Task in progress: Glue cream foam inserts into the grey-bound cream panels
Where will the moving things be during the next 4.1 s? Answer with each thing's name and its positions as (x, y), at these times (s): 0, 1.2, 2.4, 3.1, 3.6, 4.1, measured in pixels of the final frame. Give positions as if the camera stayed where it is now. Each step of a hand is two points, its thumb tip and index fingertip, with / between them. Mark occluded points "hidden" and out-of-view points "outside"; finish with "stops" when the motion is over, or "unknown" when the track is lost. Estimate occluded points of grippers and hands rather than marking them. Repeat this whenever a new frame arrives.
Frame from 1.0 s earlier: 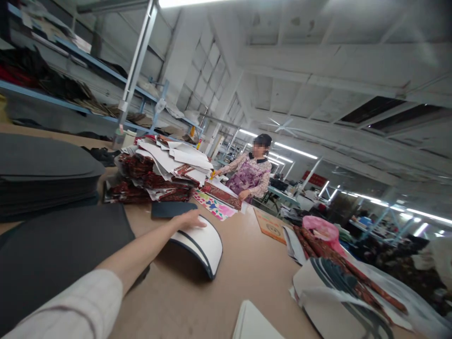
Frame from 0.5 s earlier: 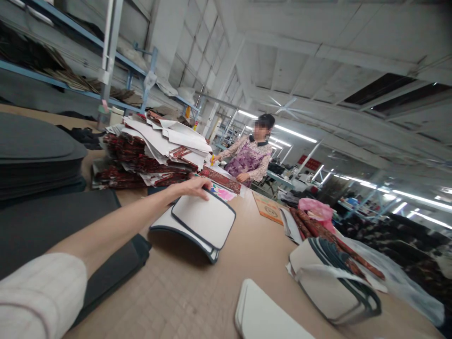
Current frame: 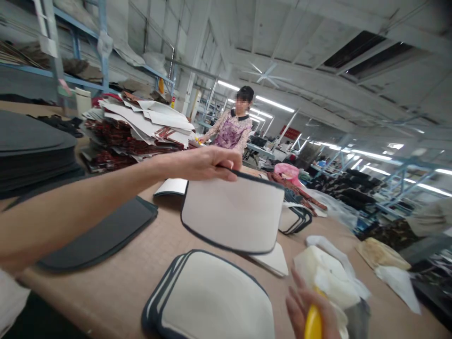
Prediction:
grey-bound cream panel: (232, 211) (210, 287) stops
yellow-handled glue brush: (313, 320) outside outside outside (275, 217) (256, 213)
left hand: (235, 180)/(232, 177) (230, 240)/(236, 243) (231, 236)/(233, 237) (229, 236)/(232, 237) (229, 237)/(230, 234) (229, 240)/(230, 237)
right hand: (289, 294)/(294, 295) (377, 315)/(371, 300) (363, 333)/(358, 330) outside (267, 213)/(267, 217) (252, 211)/(252, 215)

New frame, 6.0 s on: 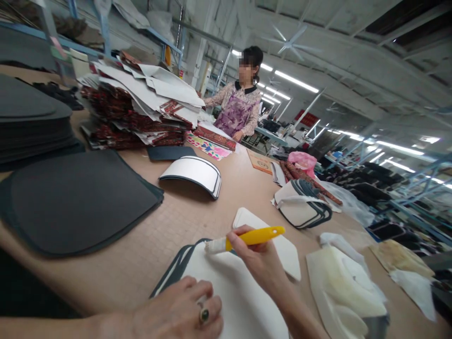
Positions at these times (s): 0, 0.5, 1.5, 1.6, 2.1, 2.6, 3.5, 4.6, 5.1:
yellow-handled glue brush: (246, 239) (347, 312) (325, 277) (323, 273) (294, 256) (294, 257) hidden hidden outside
cream foam insert: (272, 243) (272, 243) (272, 243) (272, 243) (265, 234) (264, 235) (327, 223) (238, 312) (234, 300)
right hand: (229, 235)/(229, 241) (319, 294)/(322, 301) unknown

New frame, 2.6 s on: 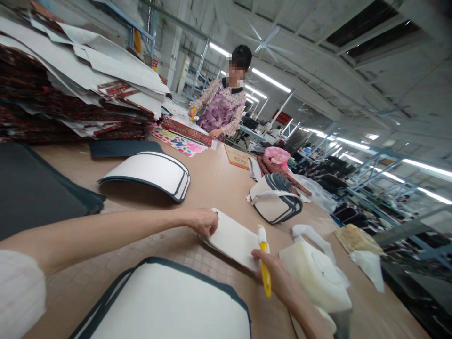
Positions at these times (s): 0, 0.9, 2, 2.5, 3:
yellow-handled glue brush: (265, 262) hidden hidden outside outside
cream foam insert: (234, 240) (290, 233) outside outside outside
left hand: (205, 238)/(206, 239) (216, 170)/(214, 166) outside/(119, 324) outside/(132, 306) outside/(132, 297)

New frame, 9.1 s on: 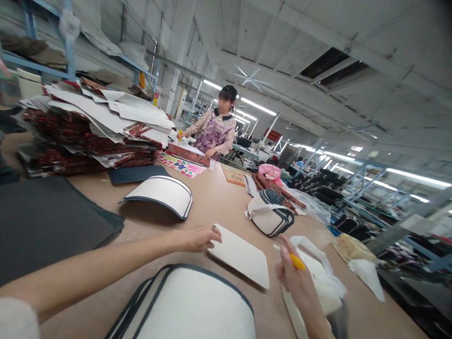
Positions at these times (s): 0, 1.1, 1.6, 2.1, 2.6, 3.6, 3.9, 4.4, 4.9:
yellow-handled glue brush: hidden outside (290, 270) (241, 221) (248, 228) (232, 236) (267, 254) (286, 258) (250, 239)
left hand: (211, 247)/(219, 248) (208, 250)/(215, 250) (209, 253)/(211, 253) (211, 252)/(211, 254) (209, 253)/(212, 253) (204, 237)/(215, 231) (205, 245)/(216, 239) (203, 250)/(216, 239) (203, 255)/(216, 238)

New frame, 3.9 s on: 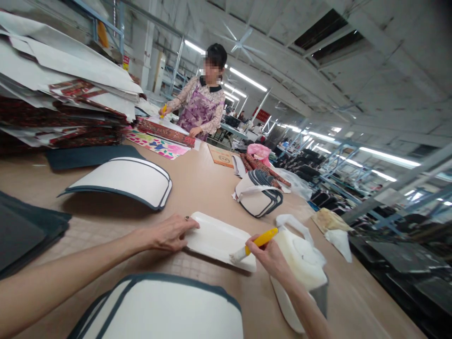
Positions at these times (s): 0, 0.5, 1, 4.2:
yellow-handled glue brush: (255, 245) (276, 248) (237, 231) hidden
cream foam insert: (221, 241) (221, 241) (221, 241) (290, 288)
left hand: (183, 241)/(197, 232) (181, 246)/(197, 232) (181, 252)/(197, 230) (125, 211)/(165, 213)
right hand: (248, 242)/(249, 248) (265, 244)/(265, 249) (225, 227)/(228, 233) outside/(410, 283)

